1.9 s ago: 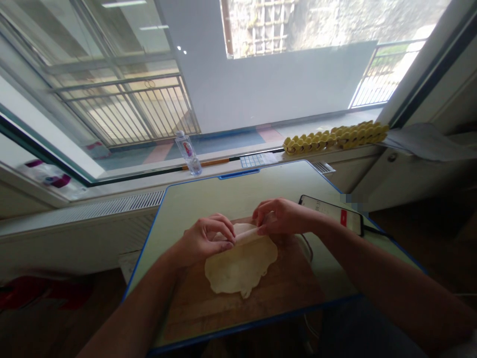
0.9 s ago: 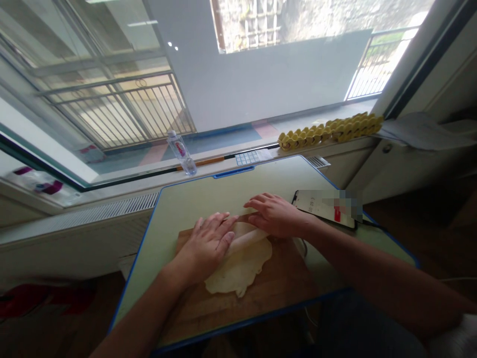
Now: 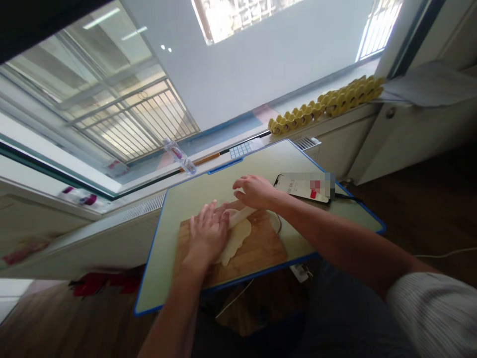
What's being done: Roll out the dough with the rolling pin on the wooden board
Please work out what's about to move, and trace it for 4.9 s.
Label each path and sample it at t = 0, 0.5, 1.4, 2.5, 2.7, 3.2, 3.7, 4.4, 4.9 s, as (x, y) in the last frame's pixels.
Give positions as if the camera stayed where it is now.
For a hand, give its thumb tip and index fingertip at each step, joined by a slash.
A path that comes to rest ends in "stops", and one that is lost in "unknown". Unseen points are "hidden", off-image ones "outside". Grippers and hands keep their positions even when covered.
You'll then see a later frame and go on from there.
wooden rolling pin: (233, 221) (227, 211) (230, 212) (231, 210) (231, 210) (239, 220) (233, 214) (241, 218) (235, 214)
left hand: (226, 213)/(226, 203) (222, 198)/(223, 193) (229, 202)/(229, 194) (229, 202)/(229, 193) (228, 200)/(228, 193) (240, 218)/(237, 203) (231, 206)/(233, 197) (237, 215)/(239, 203) (232, 208)/(235, 198)

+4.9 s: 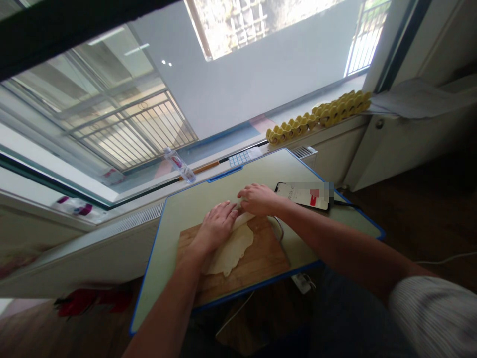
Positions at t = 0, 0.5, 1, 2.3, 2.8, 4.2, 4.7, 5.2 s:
left hand: (233, 216)/(236, 206) (233, 215)/(235, 207) (245, 225)/(242, 211) (244, 224)/(239, 209) (234, 212)/(233, 202) (236, 213)/(236, 207) (237, 217)/(236, 208) (234, 210)/(233, 203)

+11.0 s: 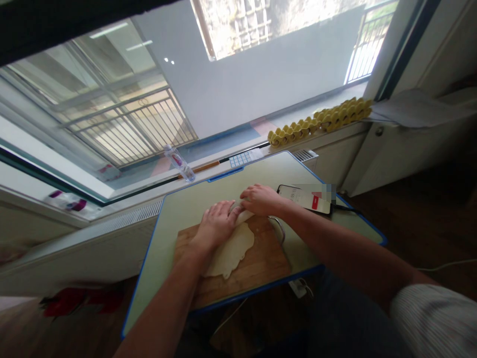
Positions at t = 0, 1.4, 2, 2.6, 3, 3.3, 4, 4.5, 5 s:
left hand: (237, 211)/(236, 204) (235, 207)/(234, 204) (243, 219)/(237, 209) (245, 219)/(239, 209) (237, 213)/(239, 205) (232, 209)/(234, 204) (239, 215)/(238, 213) (236, 212)/(238, 209) (233, 206)/(235, 203)

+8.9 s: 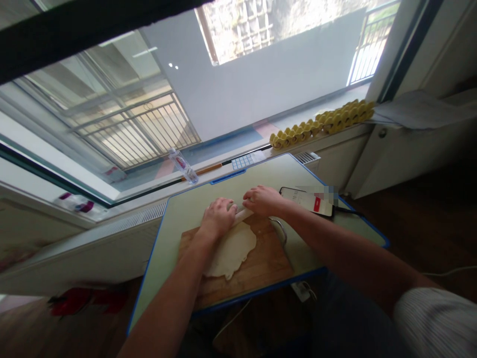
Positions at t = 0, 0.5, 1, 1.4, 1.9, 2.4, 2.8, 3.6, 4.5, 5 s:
wooden rolling pin: (237, 217) (243, 221) (239, 218) (243, 224) (241, 220) (240, 219) (244, 223) (243, 228) (236, 224) (232, 220)
left hand: (237, 209)/(237, 205) (243, 217)/(240, 212) (238, 208)/(237, 205) (245, 218)/(241, 212) (241, 212)/(241, 208) (238, 211)/(239, 206) (243, 217)/(241, 211) (250, 233)/(246, 216) (230, 225)/(227, 215) (226, 216)/(225, 209)

